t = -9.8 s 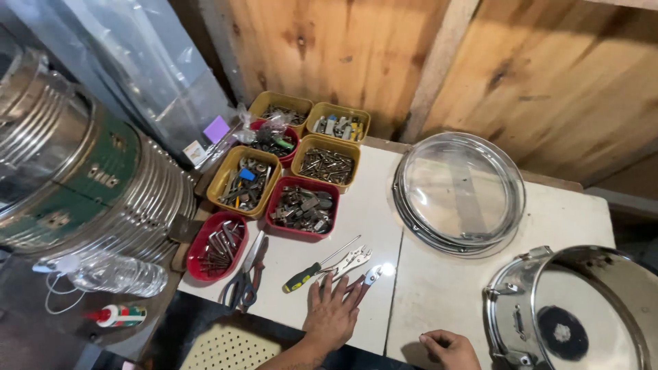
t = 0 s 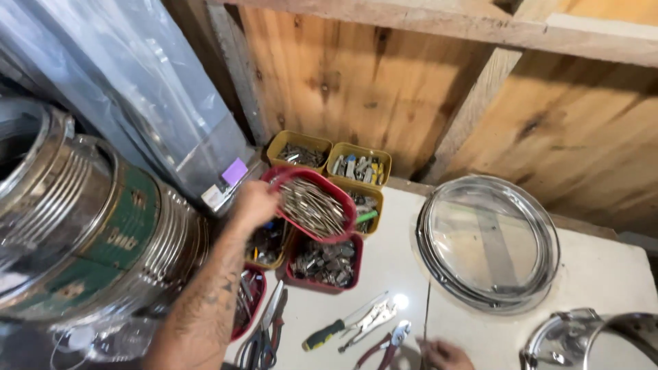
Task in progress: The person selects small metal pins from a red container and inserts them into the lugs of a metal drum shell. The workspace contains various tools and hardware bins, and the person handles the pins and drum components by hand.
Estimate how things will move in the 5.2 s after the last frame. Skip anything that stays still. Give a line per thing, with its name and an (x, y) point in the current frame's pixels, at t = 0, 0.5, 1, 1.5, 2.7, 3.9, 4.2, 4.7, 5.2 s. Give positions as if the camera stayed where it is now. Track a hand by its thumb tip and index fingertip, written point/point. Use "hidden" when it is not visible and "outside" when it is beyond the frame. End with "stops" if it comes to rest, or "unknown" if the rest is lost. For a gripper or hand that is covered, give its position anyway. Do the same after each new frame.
red oval container of metal pins: (311, 205) (412, 361) outside outside (458, 365) outside stops
left hand: (282, 196)/(277, 201) (382, 321)/(381, 327) (442, 345)/(438, 337) outside outside outside (436, 363)/(441, 359) (454, 365)/(445, 360) (466, 369)/(460, 366)
right hand: (423, 345)/(417, 334) outside outside outside outside outside outside outside outside

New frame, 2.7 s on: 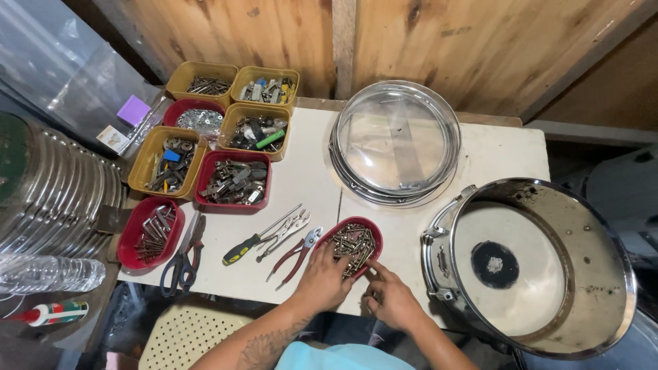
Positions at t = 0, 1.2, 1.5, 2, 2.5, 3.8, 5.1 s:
small metal lug piece: hidden hidden hidden hidden (395, 270) (379, 287) (389, 281)
small metal pin: hidden hidden hidden hidden hidden (370, 284) (320, 265)
left hand: (353, 278)/(348, 254) (357, 287)/(345, 284) (333, 250)/(341, 248) (350, 251)/(345, 249) (352, 248)/(350, 248) (371, 286)/(370, 285) (321, 271)/(326, 262)
right hand: (369, 301)/(368, 300) (380, 304)/(387, 306) (379, 306)/(386, 307) (379, 307)/(386, 309) (391, 277)/(390, 273) (375, 295)/(378, 286) (388, 292)/(390, 285)

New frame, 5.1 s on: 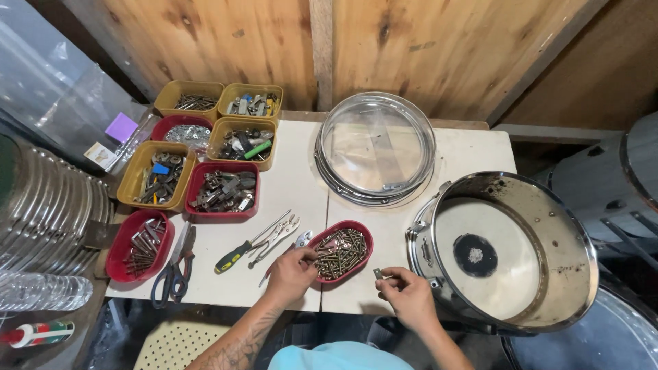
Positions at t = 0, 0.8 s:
small metal lug piece: (378, 273) (410, 308)
small metal pin: (311, 262) (350, 274)
left hand: (313, 268)/(317, 259) (352, 280)/(358, 275)
right hand: (378, 283)/(380, 277) (409, 306)/(408, 306)

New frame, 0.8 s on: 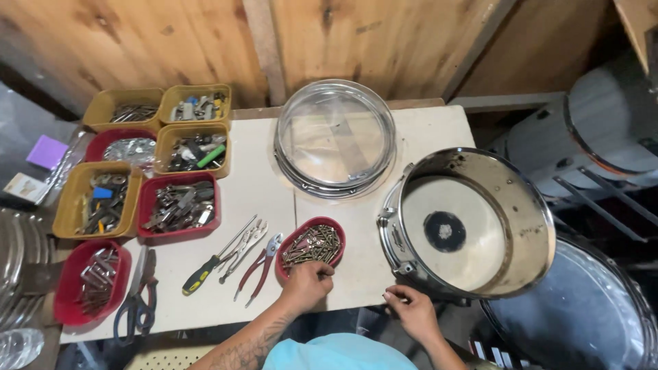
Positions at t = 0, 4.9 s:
left hand: (327, 279)/(333, 273) (340, 228)/(347, 221)
right hand: (387, 294)/(386, 294) (433, 361)/(434, 354)

